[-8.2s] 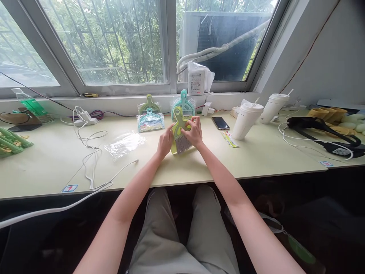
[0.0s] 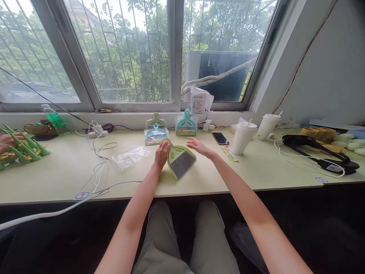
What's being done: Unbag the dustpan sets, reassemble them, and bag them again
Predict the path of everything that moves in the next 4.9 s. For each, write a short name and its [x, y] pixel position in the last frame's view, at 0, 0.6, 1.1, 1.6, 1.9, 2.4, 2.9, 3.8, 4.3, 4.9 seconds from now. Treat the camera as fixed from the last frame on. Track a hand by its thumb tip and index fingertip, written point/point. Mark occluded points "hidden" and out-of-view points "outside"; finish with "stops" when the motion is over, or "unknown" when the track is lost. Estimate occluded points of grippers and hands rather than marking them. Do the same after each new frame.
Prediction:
light green dustpan: [179, 160] [184, 153] [173, 148] [171, 146] [177, 146] [177, 145] [177, 144] [179, 144] [184, 143] [186, 144]
small green brush with grey bristles: [181, 161] [185, 156] [175, 149] [173, 147] [178, 146] [178, 145] [178, 144] [180, 143] [184, 143] [186, 143]
yellow-green paper label: [229, 154] [229, 154] [193, 151] [197, 145] [180, 151] [180, 153] [181, 151] [184, 150] [187, 149] [189, 149]
left hand: [169, 149]/[171, 150] [179, 153]/[178, 149] [168, 145]/[166, 145] [167, 144]/[164, 145] [173, 143]/[169, 144] [177, 150]/[171, 143] [176, 149]/[171, 139] [176, 152]/[173, 140] [152, 150]/[149, 144] [146, 154]/[148, 152]
right hand: [186, 144]/[187, 140] [200, 143]/[200, 142] [194, 151]/[192, 149] [196, 145]/[194, 145] [181, 147]/[183, 139] [179, 150]/[182, 142] [185, 150]/[184, 147] [185, 149]/[187, 147] [188, 149]/[189, 147] [191, 149]/[191, 146]

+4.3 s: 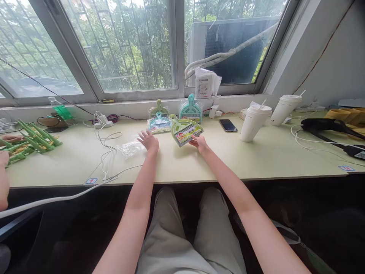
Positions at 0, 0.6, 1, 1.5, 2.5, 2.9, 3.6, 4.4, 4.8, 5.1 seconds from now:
light green dustpan: [186, 130] [189, 131] [191, 130] [193, 130] [186, 137] [186, 136] [184, 128] [184, 129] [182, 133] [184, 130]
clear plastic bag: [132, 148] [133, 146] [150, 123] [159, 130] [159, 127] [162, 126] [164, 116] [158, 114] [160, 116] [169, 116]
left hand: [154, 138]/[150, 132] [149, 142]/[150, 141] [151, 130]/[157, 128] [152, 139]/[158, 139] [161, 141]/[167, 131] [164, 141]/[172, 130] [167, 128]/[160, 124] [153, 126]/[153, 121] [153, 127]/[154, 121] [165, 128]/[169, 126]

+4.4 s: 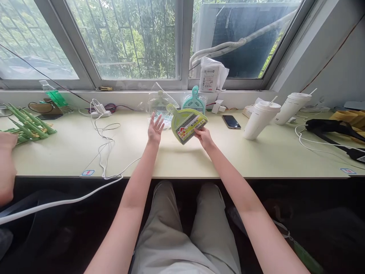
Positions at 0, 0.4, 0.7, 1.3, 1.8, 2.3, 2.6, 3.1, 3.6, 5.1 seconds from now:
clear plastic bag: [160, 105] [162, 108] [173, 108] [180, 111] [187, 114] [189, 114] [189, 115] [188, 116] [191, 121] [187, 122]
left hand: [154, 118]/[154, 112] [153, 119]/[155, 113] [167, 120]/[170, 118] [177, 125]/[180, 126] [183, 129]/[186, 128] [185, 132]/[187, 127] [187, 133]/[189, 129] [183, 131]/[181, 123] [184, 135]/[181, 122] [174, 121]/[186, 123]
right hand: [192, 128]/[194, 126] [190, 130]/[192, 128] [192, 128]/[193, 127] [192, 127]/[196, 126] [193, 127]/[196, 125] [193, 127]/[197, 125] [194, 127]/[197, 125] [194, 127]/[196, 126] [203, 122]/[205, 125] [190, 132]/[192, 126]

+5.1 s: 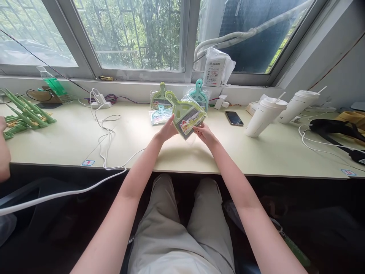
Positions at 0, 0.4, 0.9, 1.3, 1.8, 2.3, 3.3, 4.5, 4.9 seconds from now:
light green dustpan: [187, 116] [188, 115] [187, 114] [194, 112] [193, 113] stops
small green brush with grey bristles: [188, 116] [188, 115] [188, 114] [195, 112] [194, 113] stops
clear plastic bag: [189, 116] [189, 115] [189, 112] [195, 112] [194, 113] [194, 112] [194, 113] stops
left hand: [176, 115]/[188, 117] [168, 111]/[183, 113] [177, 115]/[185, 116] [186, 123]/[189, 118] [186, 126]/[186, 118] stops

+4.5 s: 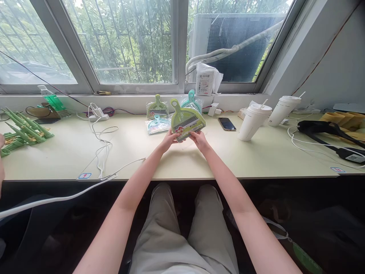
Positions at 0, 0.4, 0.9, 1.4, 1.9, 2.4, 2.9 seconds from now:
light green dustpan: [186, 122] [186, 123] [177, 125] [180, 127] [182, 129] stops
small green brush with grey bristles: [187, 122] [186, 123] [178, 125] [180, 127] [183, 129] stops
yellow-green paper label: [189, 129] [188, 130] [180, 130] [181, 132] [184, 134] stops
clear plastic bag: [188, 122] [187, 123] [178, 127] [181, 129] [183, 131] stops
left hand: [181, 134]/[179, 127] [180, 135]/[178, 128] [171, 134]/[168, 131] [171, 135]/[171, 133] [175, 138]/[175, 137] [178, 139]/[179, 137] [180, 140]/[179, 138]
right hand: [189, 131]/[190, 128] [190, 131]/[190, 130] [198, 136]/[196, 127] [194, 130]/[194, 130] [198, 130]/[198, 131] stops

